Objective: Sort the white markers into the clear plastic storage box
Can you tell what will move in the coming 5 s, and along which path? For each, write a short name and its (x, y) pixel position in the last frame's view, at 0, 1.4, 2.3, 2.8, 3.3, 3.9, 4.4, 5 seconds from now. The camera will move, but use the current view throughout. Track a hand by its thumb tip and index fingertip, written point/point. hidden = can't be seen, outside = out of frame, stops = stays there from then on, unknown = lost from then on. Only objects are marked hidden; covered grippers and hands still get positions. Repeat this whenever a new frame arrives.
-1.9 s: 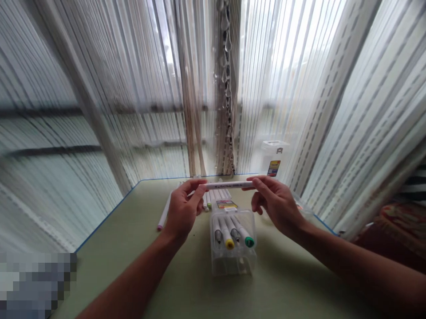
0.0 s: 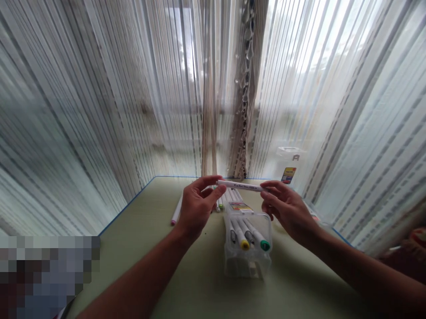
white marker with dark green ends: (240, 186) (243, 184) (238, 194) (235, 196) (238, 193) (239, 190) (244, 188) (245, 191)
left hand: (228, 188)/(223, 179) (221, 177)/(226, 178) (216, 188)/(220, 180) (216, 190)/(220, 184) (214, 188)/(219, 180) (220, 190)/(227, 179) (215, 187)/(220, 183) (218, 191)/(224, 187)

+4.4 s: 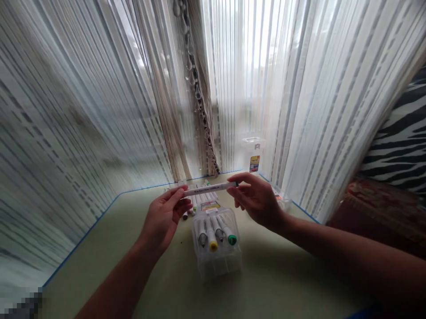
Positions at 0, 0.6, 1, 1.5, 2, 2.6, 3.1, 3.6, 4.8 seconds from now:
white marker with dark green ends: (210, 188) (208, 192) (208, 185) (209, 193) (210, 194) (212, 193) (220, 180) (221, 181) (217, 187)
left hand: (183, 193)/(187, 187) (187, 196)/(192, 191) (182, 190)/(181, 181) (187, 193)/(188, 185) (186, 193)/(187, 185) (187, 192)/(187, 185) (187, 193)/(184, 184) (184, 197)/(186, 188) (182, 198)/(187, 193)
right hand: (227, 191)/(228, 184) (230, 196)/(227, 186) (229, 191)/(229, 183) (228, 204)/(225, 192) (228, 206)/(225, 194) (230, 204)/(228, 193) (241, 177)/(236, 175) (237, 177)/(235, 180) (235, 180)/(232, 182)

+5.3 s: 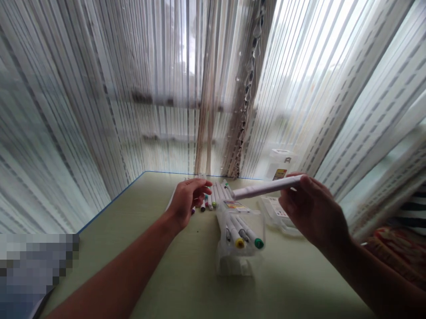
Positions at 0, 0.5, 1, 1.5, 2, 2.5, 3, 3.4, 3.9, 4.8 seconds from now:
white marker with dark green ends: (268, 187) (256, 208) (243, 233) (232, 231) (233, 228) stops
left hand: (208, 181)/(212, 186) (212, 184)/(213, 190) (210, 184)/(213, 190) (210, 183)/(213, 190) (211, 184)/(214, 189) (190, 172)/(193, 176) (191, 177)/(194, 180) (189, 177)/(192, 181) (190, 179)/(192, 184) (172, 196)/(173, 188)

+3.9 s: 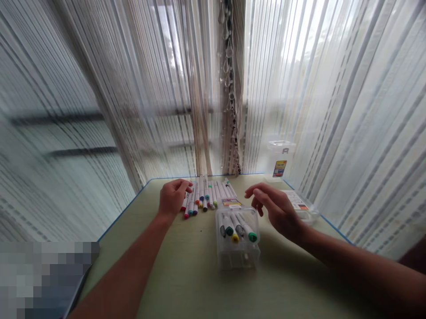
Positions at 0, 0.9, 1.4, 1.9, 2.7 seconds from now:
white marker with pink ends: (172, 207) (172, 207) (173, 185) (202, 174) (237, 185)
left hand: (189, 182)/(192, 187) (177, 200)/(177, 192) (177, 189)/(178, 188) (201, 174)/(198, 168) (211, 181)/(214, 179)
right hand: (254, 190)/(247, 197) (251, 193)/(246, 202) (252, 191)/(248, 202) (272, 209)/(265, 193) (260, 193)/(256, 187)

